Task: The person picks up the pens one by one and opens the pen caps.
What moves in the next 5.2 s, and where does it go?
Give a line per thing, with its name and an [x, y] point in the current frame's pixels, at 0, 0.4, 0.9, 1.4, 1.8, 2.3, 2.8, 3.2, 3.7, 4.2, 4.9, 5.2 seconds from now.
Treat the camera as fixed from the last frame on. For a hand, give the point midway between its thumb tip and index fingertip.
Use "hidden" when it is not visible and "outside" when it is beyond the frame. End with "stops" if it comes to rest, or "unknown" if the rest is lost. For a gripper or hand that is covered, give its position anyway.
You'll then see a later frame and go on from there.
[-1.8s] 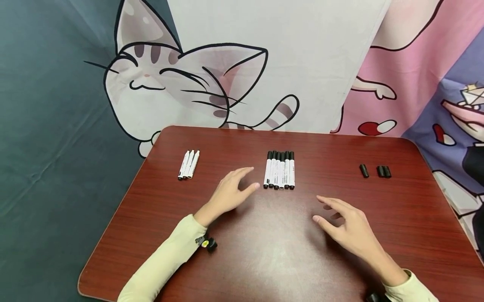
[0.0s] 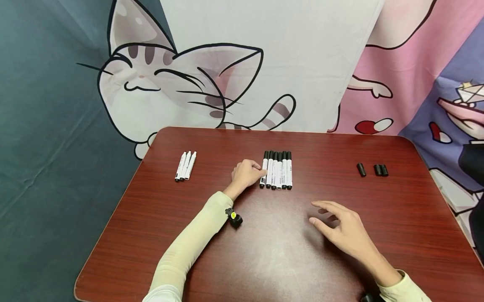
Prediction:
white marker pen: [264, 171] [260, 166] [255, 164] [260, 184] [255, 208] [259, 217] [262, 218] [264, 218] [268, 216] [267, 218] [269, 218] [262, 214]
black pen cap: [266, 154] [264, 148] [264, 142] [275, 171] [277, 202] [283, 217] [286, 218] [288, 219] [289, 215] [287, 217] [288, 216] [303, 204]
left hand: [264, 171] [261, 166] [256, 166] [258, 190] [255, 211] [259, 221] [261, 221] [265, 221] [273, 221] [273, 223] [272, 222] [264, 219]
right hand: [312, 212] [312, 213] [310, 214] [308, 215] [304, 217] [295, 218] [284, 223] [283, 222] [284, 219] [283, 222] [287, 217] [300, 209]

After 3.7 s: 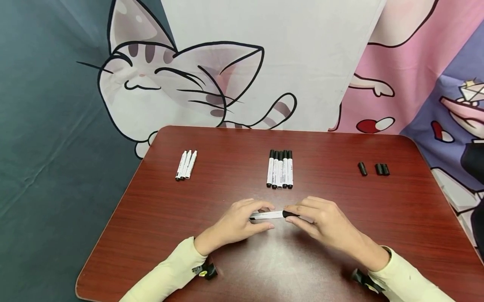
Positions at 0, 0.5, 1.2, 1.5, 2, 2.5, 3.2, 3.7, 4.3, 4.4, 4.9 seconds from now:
white marker pen: [269, 216] [268, 218] [270, 218] [263, 213] [261, 211] [244, 198] [203, 167] [183, 159] [176, 159] stops
black pen cap: [290, 215] [289, 217] [289, 216] [304, 205] [308, 202] [310, 201] [311, 204] stops
left hand: [273, 220] [274, 223] [273, 222] [265, 219] [263, 218] [247, 203] [203, 165] [182, 155] [173, 156] [173, 157] [174, 161]
right hand: [285, 218] [284, 222] [288, 217] [301, 209] [305, 207] [308, 205] [308, 206] [310, 208] stops

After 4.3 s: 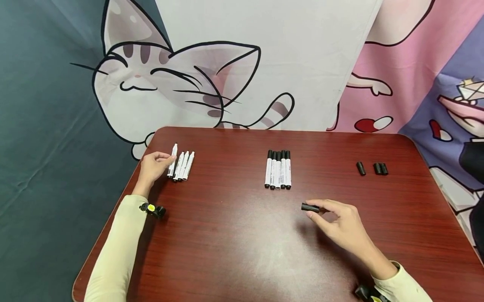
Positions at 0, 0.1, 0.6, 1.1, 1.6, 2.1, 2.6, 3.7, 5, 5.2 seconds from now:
black pen cap: [310, 207] [310, 207] [310, 208] [311, 209] [310, 209] [310, 209] [312, 208] [332, 199] hidden hidden
left hand: [170, 157] [170, 158] [171, 162] [172, 163] [171, 163] [171, 162] [170, 155] [226, 193] [229, 202] [229, 203]
right hand: [307, 211] [307, 211] [309, 212] [308, 213] [308, 213] [308, 213] [309, 211] [332, 201] unknown

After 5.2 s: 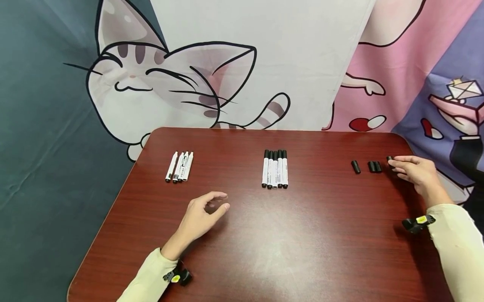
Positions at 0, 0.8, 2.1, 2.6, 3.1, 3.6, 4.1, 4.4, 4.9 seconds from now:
left hand: [227, 202] [226, 204] [228, 204] [233, 204] [253, 175] [264, 168] stops

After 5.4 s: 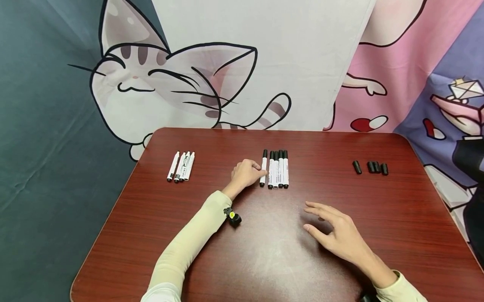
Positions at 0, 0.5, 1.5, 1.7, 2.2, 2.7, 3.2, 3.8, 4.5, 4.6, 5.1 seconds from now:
white marker pen: [263, 169] [263, 166] [255, 188] [255, 198] [257, 211] [260, 217] stops
black pen cap: [265, 154] [268, 148] [271, 176] [276, 192] [280, 208] [284, 217] stops
left hand: [264, 171] [263, 170] [253, 194] [256, 201] [255, 216] [257, 222] [259, 222] [263, 221] [264, 228] [265, 227] [265, 224]
right hand: [305, 221] [304, 220] [301, 221] [300, 222] [299, 222] [292, 219] [281, 224] stops

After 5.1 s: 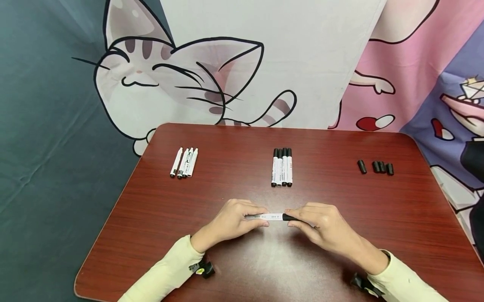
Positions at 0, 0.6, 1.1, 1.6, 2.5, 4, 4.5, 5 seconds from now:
white marker pen: [268, 216] [268, 218] [260, 212] [258, 209] [236, 186] [166, 156] [167, 161] [171, 162]
black pen cap: [290, 217] [290, 218] [304, 211] [310, 207] [316, 201] [318, 204] stops
left hand: [269, 222] [269, 223] [260, 217] [258, 215] [235, 191] [164, 155] [165, 159] [168, 161]
right hand: [287, 220] [288, 220] [302, 214] [307, 209] [312, 202] [314, 206] stops

